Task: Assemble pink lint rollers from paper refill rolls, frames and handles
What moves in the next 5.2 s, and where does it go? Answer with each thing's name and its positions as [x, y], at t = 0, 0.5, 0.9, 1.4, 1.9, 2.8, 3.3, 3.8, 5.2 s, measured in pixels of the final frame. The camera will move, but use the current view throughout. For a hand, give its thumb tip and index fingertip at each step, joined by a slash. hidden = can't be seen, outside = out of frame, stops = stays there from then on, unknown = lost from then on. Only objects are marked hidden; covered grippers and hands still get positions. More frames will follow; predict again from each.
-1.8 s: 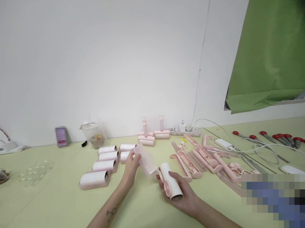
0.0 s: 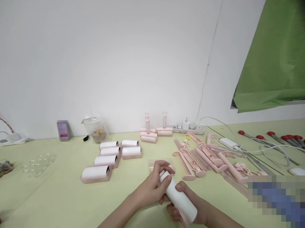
white paper refill roll: [179, 197] [178, 198] [154, 160] [172, 178] [179, 182] [168, 179] [165, 190] hidden [157, 198]
pink roller frame: [193, 163] [193, 163] [193, 163] [193, 163] [193, 163] [194, 159] [193, 152] [177, 187] hidden
round pink end cap: [183, 218] [181, 219] [177, 195] [189, 180] [194, 184] hidden hidden hidden hidden
left hand: [171, 176]/[170, 168] [173, 178]/[169, 168] [146, 150]/[143, 149] [161, 169]/[162, 167] [170, 183]/[173, 177] [162, 169]/[171, 169] [154, 187]/[169, 182] unknown
right hand: [173, 186]/[163, 204] [171, 186]/[165, 204] [176, 165]/[164, 170] [179, 157]/[176, 152] [182, 162]/[178, 157] [186, 158]/[187, 161] [192, 150]/[190, 153] [180, 177]/[172, 178] unknown

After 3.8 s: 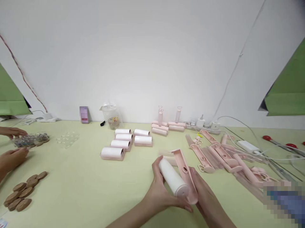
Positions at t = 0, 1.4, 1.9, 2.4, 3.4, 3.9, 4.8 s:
white paper refill roll: hidden [166, 180] [164, 179] [168, 182] [170, 190] [172, 198] [174, 211]
pink roller frame: [185, 175] hidden [173, 188] [179, 192] [180, 186] [183, 196] [186, 209]

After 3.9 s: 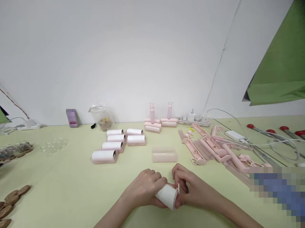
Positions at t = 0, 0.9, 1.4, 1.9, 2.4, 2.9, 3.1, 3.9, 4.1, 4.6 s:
white paper refill roll: [166, 195] [168, 208] [157, 183] [162, 202] [174, 155] [161, 153] [162, 153] [166, 162] stops
translucent roller cover: [164, 155] [164, 155] [164, 155] [164, 155] [161, 154] [163, 159] [163, 159] [165, 163] stops
pink roller frame: [176, 193] [180, 206] [170, 189] [174, 203] [180, 150] [162, 146] [162, 146] [165, 154] stops
translucent pink handle tube: hidden hidden hidden hidden hidden hidden hidden hidden [195, 143] [172, 147]
left hand: [168, 209]/[164, 188] [166, 211]/[165, 198] [170, 195]/[168, 184] [176, 202]/[177, 197] [160, 161]/[150, 144] [160, 159]/[156, 147] [159, 159]/[157, 147] [160, 162]/[156, 152] [160, 162]/[156, 152] [161, 164]/[159, 151]
right hand: [174, 205]/[181, 189] outside/[191, 213] [173, 201]/[168, 164] [171, 189]/[162, 178] [174, 147]/[172, 141] [157, 147]/[153, 143] [157, 147]/[153, 143] [195, 144]/[200, 145] [195, 144]/[200, 145] [176, 148]/[171, 146]

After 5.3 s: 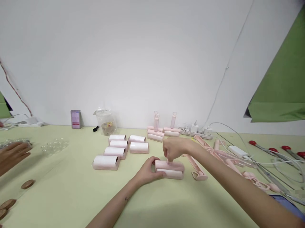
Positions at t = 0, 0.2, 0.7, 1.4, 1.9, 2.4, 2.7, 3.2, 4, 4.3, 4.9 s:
white paper refill roll: [170, 173] [170, 173] [170, 173] [170, 173] [170, 173] [170, 173] [170, 173] [170, 173] [170, 173] [170, 139] [173, 138]
translucent roller cover: [170, 176] [170, 177] [169, 175] [174, 177] [174, 177] [174, 177] [174, 177] [174, 177] [174, 177] [169, 142] [173, 139]
pink roller frame: [170, 165] [170, 167] [170, 165] [176, 167] [176, 167] [176, 167] [176, 167] [176, 167] [176, 167] [171, 133] [173, 133]
translucent pink handle tube: [170, 159] [170, 160] [171, 154] [173, 157] [172, 158] [172, 157] [172, 157] [173, 156] [172, 157] [177, 125] [173, 127]
pink heart-shaped handle cap: hidden hidden [189, 140] [180, 132] [175, 141] [174, 141] [175, 141] [174, 140] [173, 141] [183, 115] [173, 119]
left hand: [165, 175]/[161, 162] [164, 175]/[160, 162] [163, 169]/[153, 148] [182, 144]/[172, 152] [178, 150]/[174, 154] [170, 144]/[175, 155] [163, 140]/[177, 148] [173, 139]/[174, 151] [164, 139]/[173, 155] [159, 124]/[160, 121] unknown
right hand: [172, 162]/[168, 161] [169, 163]/[168, 160] [183, 142]/[183, 140] [184, 131]/[179, 127] [174, 144]/[171, 142] [168, 143]/[170, 144] [166, 142]/[163, 144] [165, 144]/[160, 149] [170, 147]/[168, 141] [178, 118]/[176, 117] [169, 121]/[168, 119]

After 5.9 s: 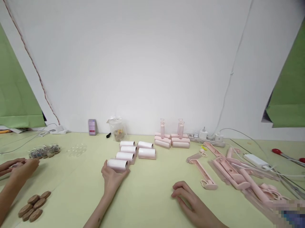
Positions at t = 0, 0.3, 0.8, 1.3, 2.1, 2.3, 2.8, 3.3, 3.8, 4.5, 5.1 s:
white paper refill roll: [117, 164] [153, 169] [203, 182] [201, 186] [194, 207] [195, 203] [179, 183] [182, 186] [184, 187] [185, 205] [182, 203]
translucent roller cover: [117, 170] [149, 176] [190, 183] [165, 167] stops
round pink end cap: hidden hidden hidden [194, 193] [189, 216] [188, 212] [190, 204] [188, 200] [191, 196] hidden hidden
left hand: [128, 168]/[107, 161] [159, 181]/[142, 158] [200, 192]/[198, 165] [167, 167]/[159, 162] [175, 175]/[177, 172] [181, 181]/[185, 176] [173, 173]/[173, 165] [181, 187]/[185, 178] [186, 196]/[193, 189] [178, 177]/[184, 180] [181, 181]/[186, 183]
right hand: [180, 200]/[174, 200] [187, 184]/[178, 178] unknown

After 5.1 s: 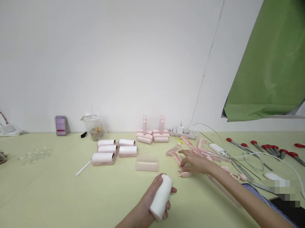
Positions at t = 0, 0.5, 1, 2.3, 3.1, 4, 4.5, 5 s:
white paper refill roll: [161, 197] [161, 196] [151, 182] [159, 189] [158, 203] [153, 206] [157, 192] [171, 181]
translucent roller cover: [147, 164] [147, 164] [147, 164] [147, 164] [147, 164] [147, 164] [147, 164] [157, 186]
pink roller frame: [180, 162] [183, 163] [179, 184] [171, 195] [168, 210] [165, 207] [164, 193] [173, 172]
left hand: [161, 175]/[165, 176] [161, 175]/[165, 175] [147, 165]/[154, 169] [172, 189]/[160, 166] [154, 227]/[163, 203] outside/[163, 201] [162, 202]/[157, 167] [150, 190]/[145, 166]
right hand: [184, 171]/[184, 171] [179, 160]/[180, 160] [172, 169]/[168, 161] [171, 172]/[171, 173] [175, 213]/[171, 211] [168, 213]/[165, 206] [165, 188]/[162, 182] [172, 172]/[167, 164]

